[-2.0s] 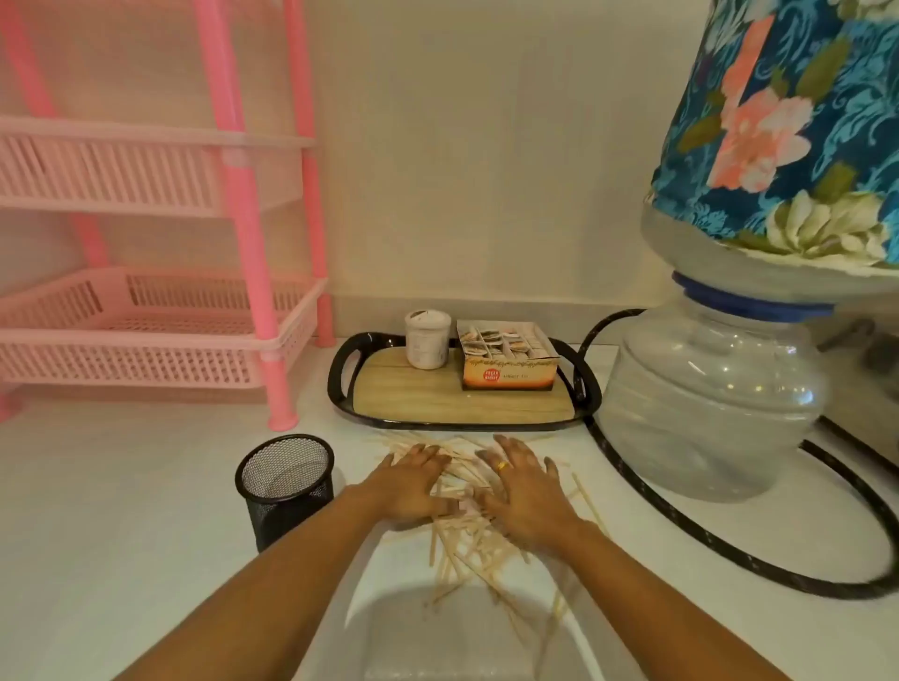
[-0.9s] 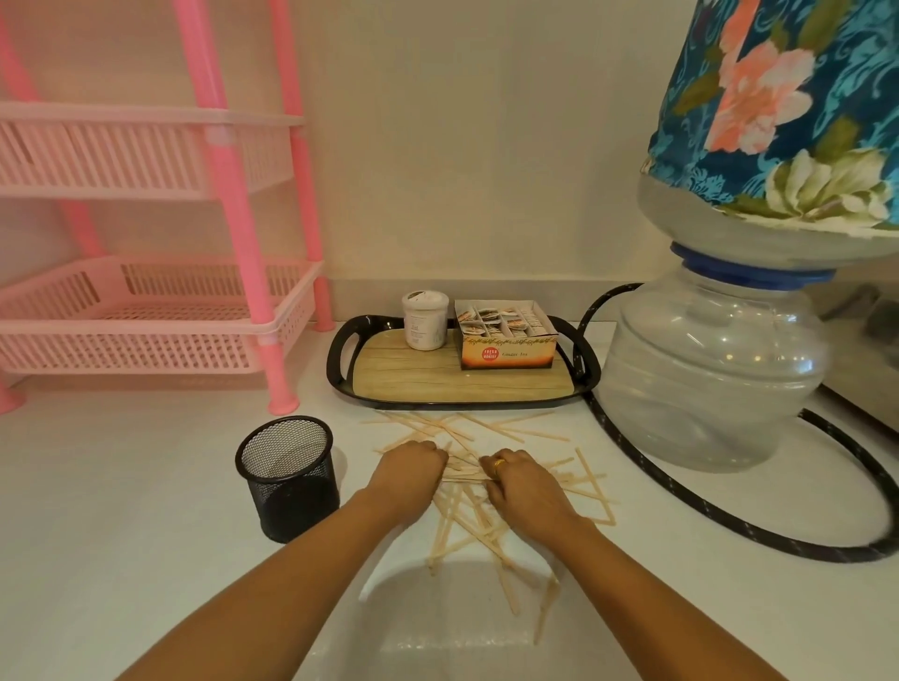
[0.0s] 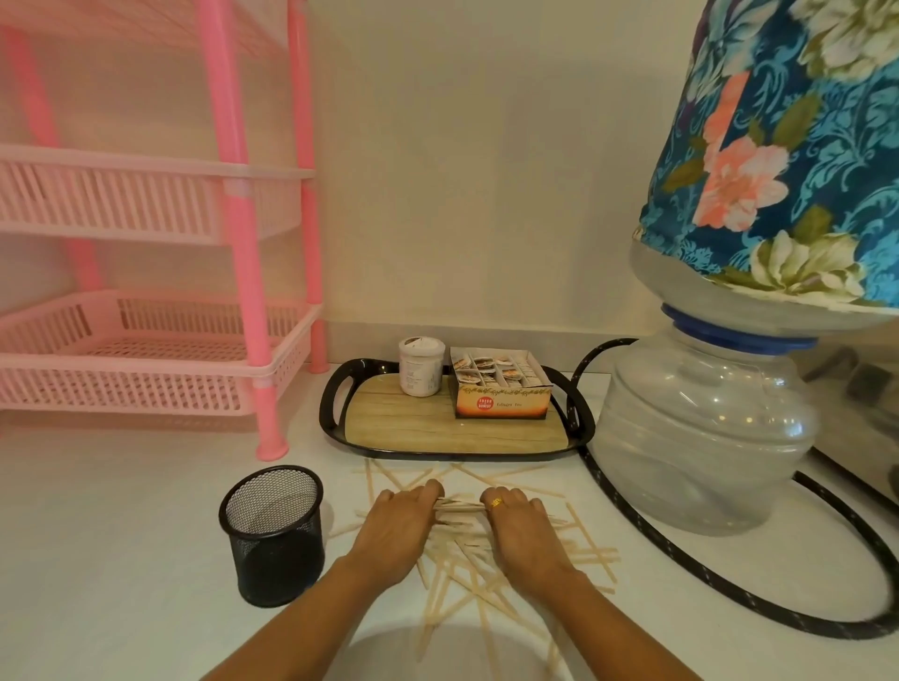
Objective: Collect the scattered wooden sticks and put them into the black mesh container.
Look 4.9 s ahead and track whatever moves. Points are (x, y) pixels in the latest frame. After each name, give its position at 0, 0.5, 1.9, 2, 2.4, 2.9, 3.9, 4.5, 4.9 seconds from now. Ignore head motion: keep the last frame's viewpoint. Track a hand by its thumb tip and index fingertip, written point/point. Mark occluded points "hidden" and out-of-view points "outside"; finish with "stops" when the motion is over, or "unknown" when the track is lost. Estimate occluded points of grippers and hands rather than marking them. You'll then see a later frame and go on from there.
bunch of wooden sticks: (461, 511) (454, 454) (444, 492) (439, 492) (434, 493) (431, 456) (435, 460) (331, 419) (280, 464)
left hand: (431, 501)/(442, 496) (440, 462)/(406, 423) (460, 469)/(462, 464) (443, 475)/(454, 464) (427, 443)/(438, 442) (440, 408)/(451, 421) (442, 408)/(459, 445) (348, 402)/(354, 410) (277, 442)/(286, 435)
right hand: (497, 509)/(477, 498) (488, 457)/(485, 477) (447, 483)/(444, 477) (441, 495)/(437, 484) (465, 480)/(460, 492) (460, 478)/(436, 510) (454, 473)/(428, 473) (321, 439)/(308, 425) (267, 465)/(264, 447)

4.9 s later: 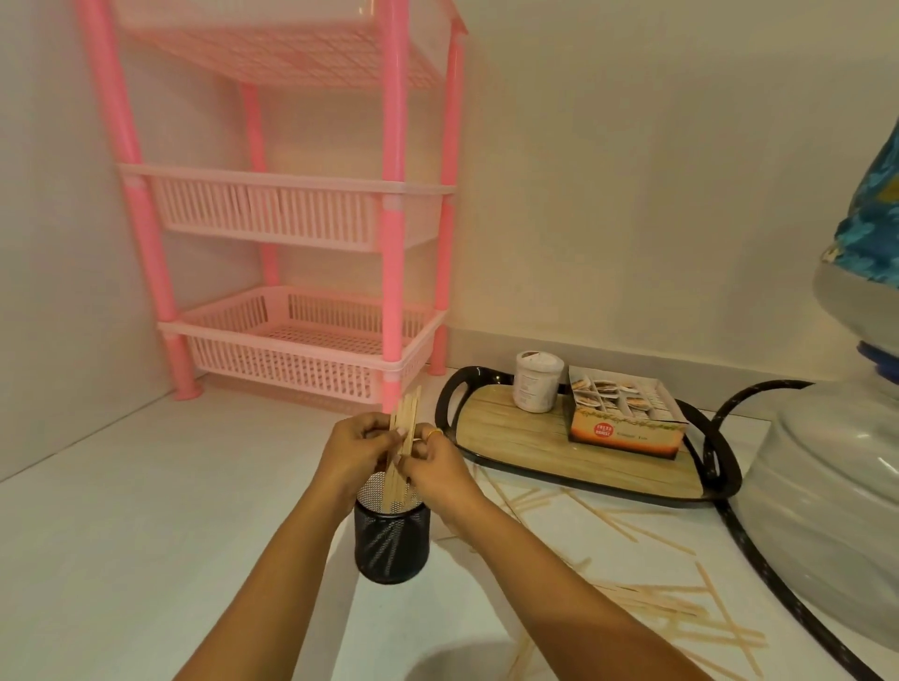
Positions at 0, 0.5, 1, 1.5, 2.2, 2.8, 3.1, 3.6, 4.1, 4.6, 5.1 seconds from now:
bunch of wooden sticks: (400, 452) (400, 502) stops
bunch of wooden sticks: hidden hidden (538, 583) (546, 580) (550, 556) (570, 525) (558, 506) (544, 519) (532, 513) (542, 477) (553, 494)
left hand: (401, 432)/(409, 426) (429, 431)/(431, 428) (546, 599)/(541, 521) (532, 600)/(532, 533) (515, 538)/(525, 513) (517, 527)/(531, 491) (531, 501)/(543, 479) (561, 478)/(565, 498) (512, 457)/(529, 459) (567, 438)/(565, 453) (572, 448)/(584, 474)
right hand: (391, 451)/(389, 434) (435, 455)/(433, 443) (537, 582)/(536, 542) (557, 591)/(564, 538) (563, 549)/(570, 543) (605, 508)/(609, 538) (589, 472)/(586, 498) (557, 489)/(541, 498) (571, 498)/(553, 494) (576, 503)/(536, 501) (577, 495)/(542, 484)

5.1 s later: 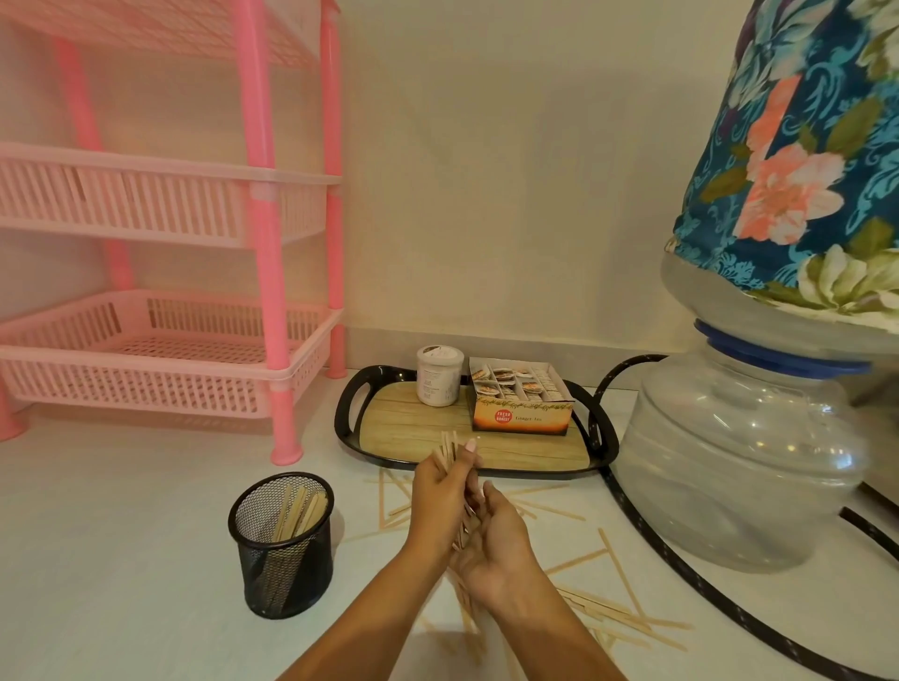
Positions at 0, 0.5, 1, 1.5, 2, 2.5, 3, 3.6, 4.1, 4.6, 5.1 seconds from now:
bunch of wooden sticks: (455, 489) (381, 432) (285, 519) stops
bunch of wooden sticks: hidden hidden hidden hidden (449, 573) (466, 551) (485, 559) (483, 543) (475, 513) (460, 471) (482, 470)
left hand: (472, 440)/(484, 465) (399, 387)/(413, 414) (307, 414)/(320, 427) (420, 477)/(416, 479) (444, 595)/(446, 524) (462, 592)/(461, 512) (444, 544)/(461, 525) (457, 525)/(461, 516) (453, 510)/(459, 505) (491, 471)/(500, 469) (494, 473)/(513, 476)
right hand: (479, 485)/(445, 480) (390, 462)/(364, 463) (328, 482)/(306, 472) (414, 515)/(411, 507) (436, 587)/(441, 535) (476, 555)/(471, 515) (497, 570)/(510, 561) (494, 537)/(496, 535) (508, 518)/(503, 532) (475, 491)/(457, 471) (476, 499)/(463, 473)

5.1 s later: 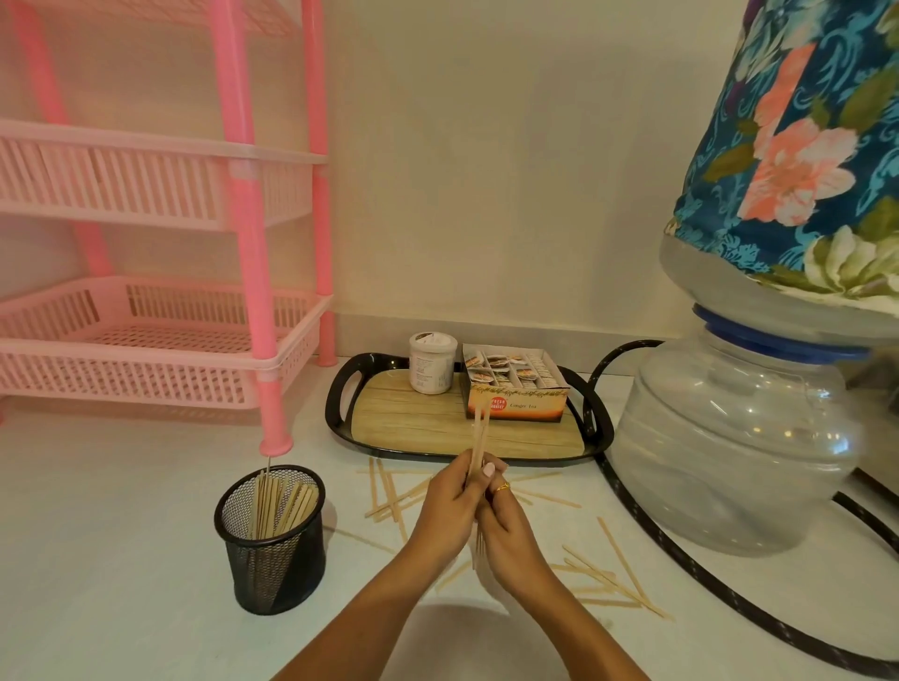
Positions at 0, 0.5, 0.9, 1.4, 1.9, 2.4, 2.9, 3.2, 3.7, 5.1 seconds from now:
bunch of wooden sticks: (478, 461) (481, 506) (479, 534) (482, 533) (472, 520) (461, 508) (405, 442) (320, 473) (290, 507) hidden
left hand: (490, 463)/(509, 466) (493, 488)/(497, 466) (487, 480)/(487, 454) (481, 503)/(477, 470) (480, 523)/(500, 502) (466, 508)/(475, 496) (326, 441)/(329, 416) (263, 445)/(274, 441) (268, 449)/(278, 451) (442, 566)/(401, 511)
right hand: (471, 489)/(458, 464) (478, 503)/(463, 473) (486, 485)/(464, 475) (498, 482)/(482, 475) (463, 480)/(467, 448) (441, 504)/(446, 487) (413, 420)/(420, 416) (323, 437)/(322, 427) (300, 491)/(283, 465) (530, 613)/(594, 565)

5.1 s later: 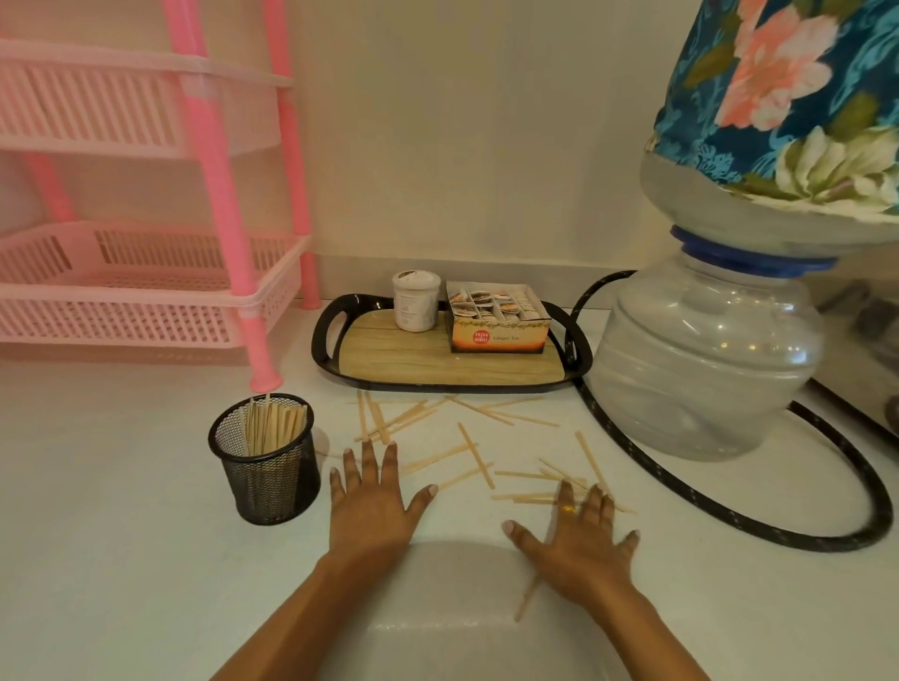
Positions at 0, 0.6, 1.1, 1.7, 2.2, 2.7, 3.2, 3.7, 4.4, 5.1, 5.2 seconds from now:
bunch of wooden sticks: (471, 461) (457, 440) (451, 437) (448, 444) (445, 432) (451, 432) (451, 429) (465, 426) (479, 394) (464, 385) (459, 387)
left hand: (429, 479)/(389, 435) (434, 474)/(403, 429) (426, 440)/(381, 400) (448, 451)/(419, 407) (434, 452)/(431, 416) (416, 440)/(424, 430) (420, 443)/(424, 419) (445, 417)/(459, 423) (471, 421)/(457, 382) (460, 414)/(471, 423) (460, 414)/(469, 426)
right hand: (509, 514)/(569, 474) (466, 465)/(493, 424) (502, 425)/(542, 409) (468, 427)/(494, 400) (444, 462)/(472, 413) (475, 442)/(463, 439) (461, 450)/(461, 435) (477, 413)/(473, 415) (485, 361)/(468, 371) (475, 327)/(450, 376) (465, 323)/(447, 376)

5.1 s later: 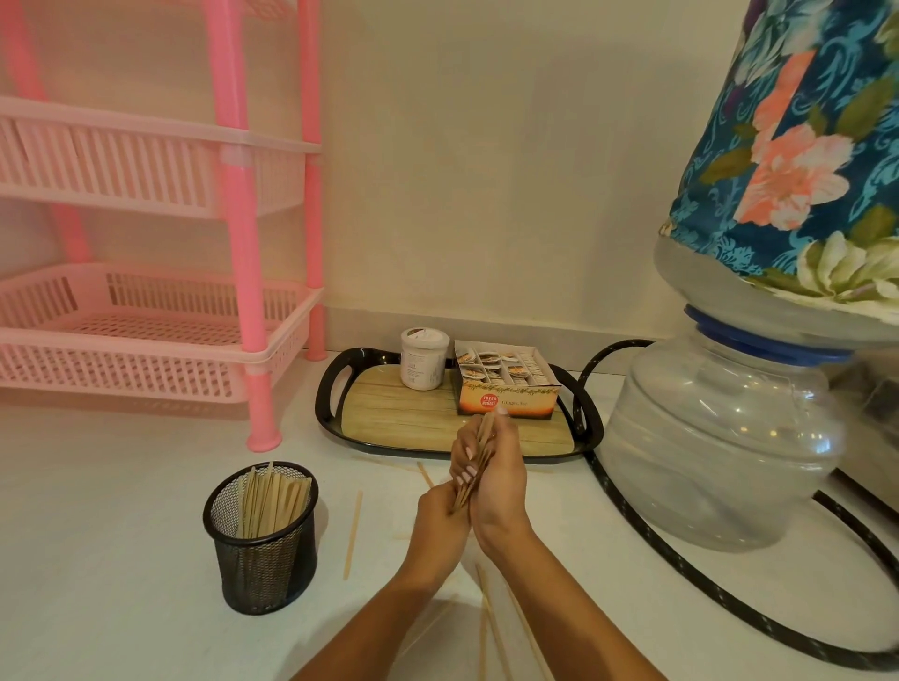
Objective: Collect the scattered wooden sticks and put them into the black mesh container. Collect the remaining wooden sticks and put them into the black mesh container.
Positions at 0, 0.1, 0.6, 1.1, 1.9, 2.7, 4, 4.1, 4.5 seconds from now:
bunch of wooden sticks: (476, 459) (471, 461) (455, 499) (461, 499) (440, 452) (283, 498) stops
left hand: (471, 490)/(484, 501) (470, 489)/(481, 505) (466, 507)/(479, 520) (468, 508)/(482, 510) (370, 466)/(382, 440) (240, 468)/(260, 445) (429, 630)/(383, 517) (433, 628)/(375, 518) (424, 586)/(402, 526)
right hand: (494, 402)/(467, 455) (485, 400)/(465, 456) (453, 446)/(437, 466) (437, 512)/(426, 501) (448, 432)/(450, 431) (298, 458)/(284, 456) (442, 594)/(496, 536) (441, 614)/(499, 552) (437, 600)/(463, 543)

